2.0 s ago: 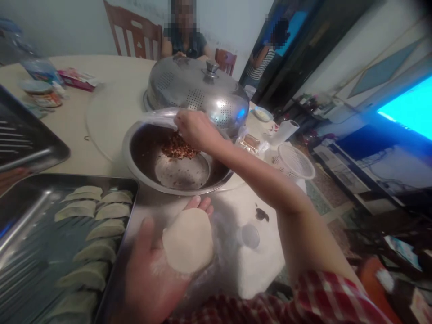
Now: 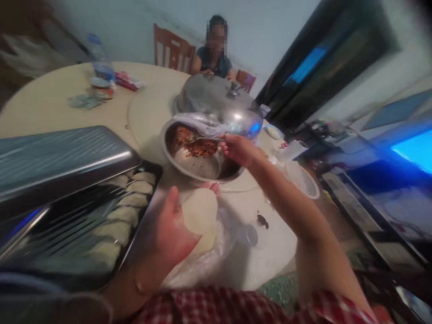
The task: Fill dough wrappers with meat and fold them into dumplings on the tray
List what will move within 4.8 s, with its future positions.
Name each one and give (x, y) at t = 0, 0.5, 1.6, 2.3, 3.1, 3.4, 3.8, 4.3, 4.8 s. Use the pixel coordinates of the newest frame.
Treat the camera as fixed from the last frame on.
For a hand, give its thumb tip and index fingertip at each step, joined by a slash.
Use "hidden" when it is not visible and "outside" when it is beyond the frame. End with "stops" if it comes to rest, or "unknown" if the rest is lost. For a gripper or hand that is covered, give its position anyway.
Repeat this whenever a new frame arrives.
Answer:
round dough wrapper: (200, 212) (196, 205) (198, 232) (200, 229) (198, 225) stops
metal spoon: (202, 139) (229, 164) (245, 273) (252, 250) (254, 254) (238, 257) (244, 286) (246, 264) (241, 257)
left hand: (179, 186)/(211, 183) (172, 182)/(205, 178) (178, 205)/(204, 198) (178, 208)/(205, 198) (177, 207)/(203, 196) (177, 207)/(200, 196) (177, 206)/(203, 196) (176, 205)/(203, 194) (175, 205)/(201, 192)
right hand: (223, 137)/(220, 138) (255, 158)/(252, 164) (283, 323)/(258, 304) (305, 271)/(281, 261) (287, 277)/(271, 272) (272, 279)/(256, 271) (291, 316)/(272, 313) (288, 292)/(272, 285) (274, 283)/(258, 275)

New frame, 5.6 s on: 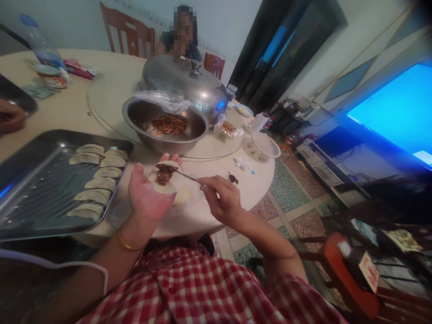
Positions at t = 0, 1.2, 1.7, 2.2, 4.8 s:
round dough wrapper: (165, 178) (160, 174) stops
metal spoon: (181, 174) hidden hidden hidden (162, 127)
right hand: (205, 188)/(194, 185) (163, 107)/(164, 118) (159, 112)/(160, 122) (166, 108)/(166, 118) (167, 117)/(166, 121)

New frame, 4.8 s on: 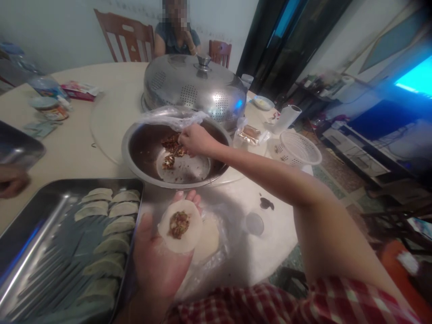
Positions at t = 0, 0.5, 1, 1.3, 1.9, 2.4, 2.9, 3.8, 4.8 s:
round dough wrapper: (180, 226) (180, 224) (179, 224) (178, 220) (182, 216) (181, 214) (182, 214) (183, 218) (180, 217)
metal spoon: (175, 155) (167, 146) (173, 146) (178, 145) (206, 230) (208, 210) (205, 206) (189, 141) (166, 150)
right hand: (180, 140)/(179, 147) (182, 137)/(179, 135) unknown

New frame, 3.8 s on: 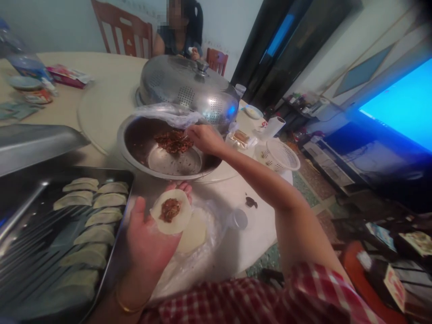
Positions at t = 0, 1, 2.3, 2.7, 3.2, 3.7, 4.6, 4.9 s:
round dough wrapper: (171, 212) (169, 210) (173, 207) (173, 207) (174, 209) (180, 212) (207, 248) (204, 247)
metal spoon: (184, 139) (161, 145) (198, 197) (206, 171) (191, 134) (203, 137) stops
left hand: (143, 197)/(170, 185) (141, 196)/(169, 184) (140, 196)/(169, 181) (142, 197)/(172, 181) (146, 195)/(172, 184) (151, 195)/(183, 185) (183, 227)/(208, 214) (179, 224)/(205, 211)
right hand: (187, 131)/(186, 141) (178, 132)/(176, 134) (234, 206)/(218, 208) (244, 168)/(230, 167) (196, 122)/(194, 134) (244, 158)/(233, 154) (262, 246)/(241, 219) (225, 272)/(214, 234)

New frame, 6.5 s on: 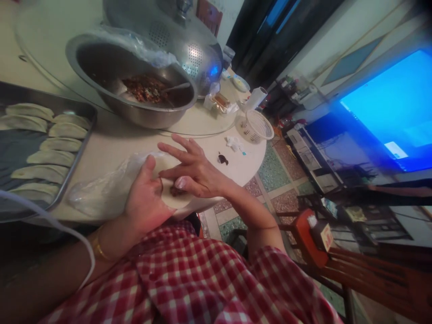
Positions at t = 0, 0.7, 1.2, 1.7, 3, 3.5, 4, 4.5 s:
round dough wrapper: (175, 192) (181, 187) (171, 195) (165, 170) (169, 171) (168, 171) (161, 171) (163, 170)
left hand: (157, 157)/(189, 161) (164, 158)/(191, 165) (156, 154)/(192, 154) (142, 146)/(179, 149) (138, 146)/(176, 148) (131, 143)/(172, 144) (132, 142)/(169, 144) (130, 139)/(169, 143)
right hand: (163, 186)/(154, 176) (206, 160)/(203, 161) (161, 206)/(157, 178) (150, 226)/(148, 182) (160, 220)/(156, 190) (156, 220)/(155, 191) (170, 211)/(168, 188) (195, 183)/(170, 188)

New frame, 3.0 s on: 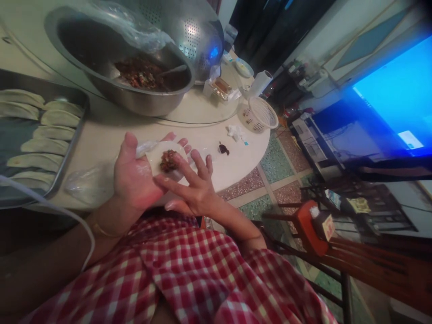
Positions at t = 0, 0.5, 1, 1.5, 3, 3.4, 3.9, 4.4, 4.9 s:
round dough wrapper: (166, 160) (164, 160) (157, 160) (159, 159) (175, 173) (176, 172) (180, 174) (172, 170) (168, 170)
left hand: (131, 133)/(173, 136) (122, 129)/(167, 132) (123, 129)/(165, 132) (120, 125)/(165, 130) (169, 149)/(190, 151) (167, 153)/(188, 157) (169, 157)/(190, 158) (163, 152)/(173, 140) (165, 153)/(177, 140)
right hand: (158, 210)/(153, 180) (154, 209)/(151, 180) (168, 201)/(166, 177) (192, 172)/(167, 177) (176, 191)/(171, 193) (182, 181)/(178, 180) (181, 174)/(189, 157) (169, 172)/(176, 145) (163, 168)/(165, 165)

